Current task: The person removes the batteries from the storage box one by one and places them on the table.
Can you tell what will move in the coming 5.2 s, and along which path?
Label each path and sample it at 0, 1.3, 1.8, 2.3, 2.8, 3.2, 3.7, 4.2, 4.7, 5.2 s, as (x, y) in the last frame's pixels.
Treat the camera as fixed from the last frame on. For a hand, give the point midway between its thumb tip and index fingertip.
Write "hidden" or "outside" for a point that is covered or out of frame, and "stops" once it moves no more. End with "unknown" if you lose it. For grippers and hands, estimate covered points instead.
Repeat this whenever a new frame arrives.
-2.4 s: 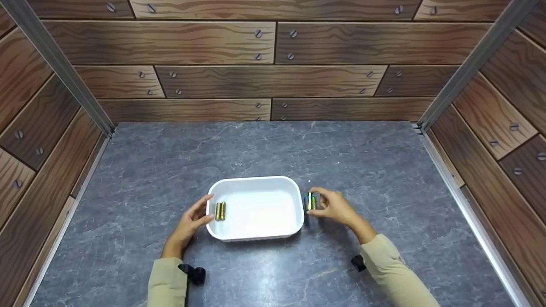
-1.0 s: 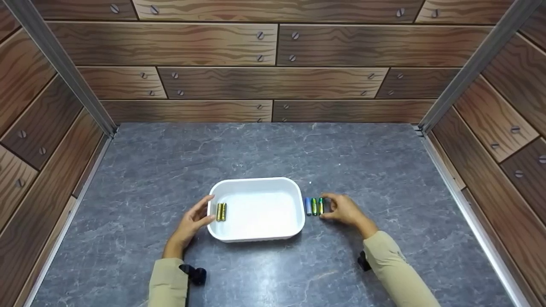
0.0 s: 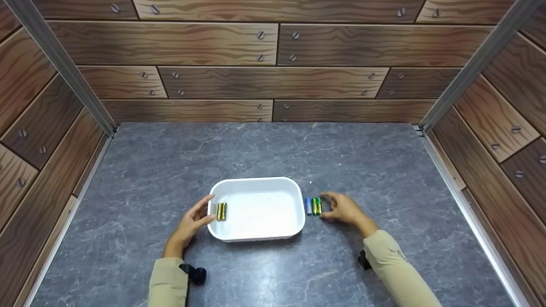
right hand: (327, 208) (307, 200) (292, 202) (275, 210) (262, 215) (252, 219) (242, 217) (238, 214) stops

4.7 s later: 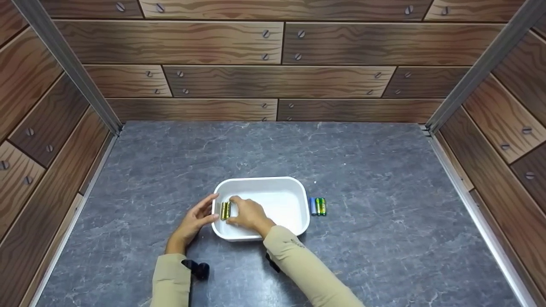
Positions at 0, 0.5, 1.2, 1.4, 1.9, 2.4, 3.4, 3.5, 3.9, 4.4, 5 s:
gold battery: (228, 211) (228, 210) (232, 208) (234, 207) (241, 206) (250, 205) (272, 205) (274, 205) (282, 205) (293, 204) (307, 203)
right hand: (238, 213) (238, 214) (242, 212) (243, 211) (249, 210) (258, 209) (278, 209) (280, 210) (287, 209) (299, 208) (313, 207)

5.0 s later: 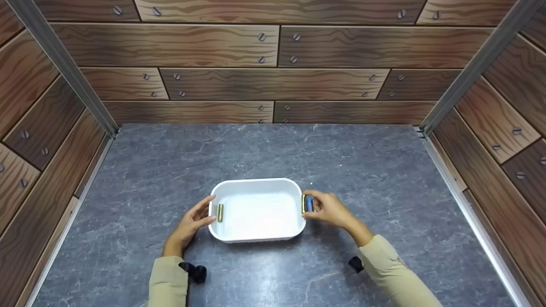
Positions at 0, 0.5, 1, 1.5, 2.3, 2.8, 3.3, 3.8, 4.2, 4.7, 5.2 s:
gold battery: (304, 204) (312, 206) (318, 207) (324, 207) stops
right hand: (309, 208) (318, 210) (323, 211) (329, 210) (330, 210) (329, 209) (322, 203) (313, 203) (304, 207) (291, 210) (277, 213)

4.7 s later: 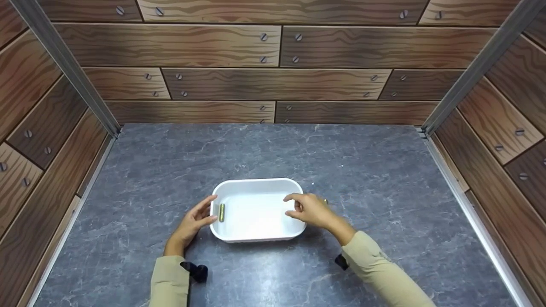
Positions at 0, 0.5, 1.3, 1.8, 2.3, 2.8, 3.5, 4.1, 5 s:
gold battery: (222, 212) (222, 212) (222, 212) (222, 212) (222, 212) (222, 212) (224, 214) (225, 214) (238, 213)
right hand: (292, 210) (278, 213) (260, 221) (250, 223) (239, 218) (234, 216) (233, 218) (236, 218) (246, 217)

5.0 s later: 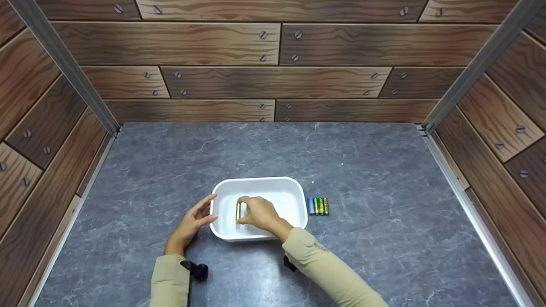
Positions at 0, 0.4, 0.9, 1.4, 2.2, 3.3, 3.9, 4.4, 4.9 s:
gold battery: (238, 211) (245, 209) (254, 208) (265, 206) (282, 202) (312, 199) (323, 199) (328, 202) (331, 204)
right hand: (246, 215) (252, 213) (260, 212) (271, 210) (287, 207) (315, 202) (326, 202) (332, 205) (337, 207)

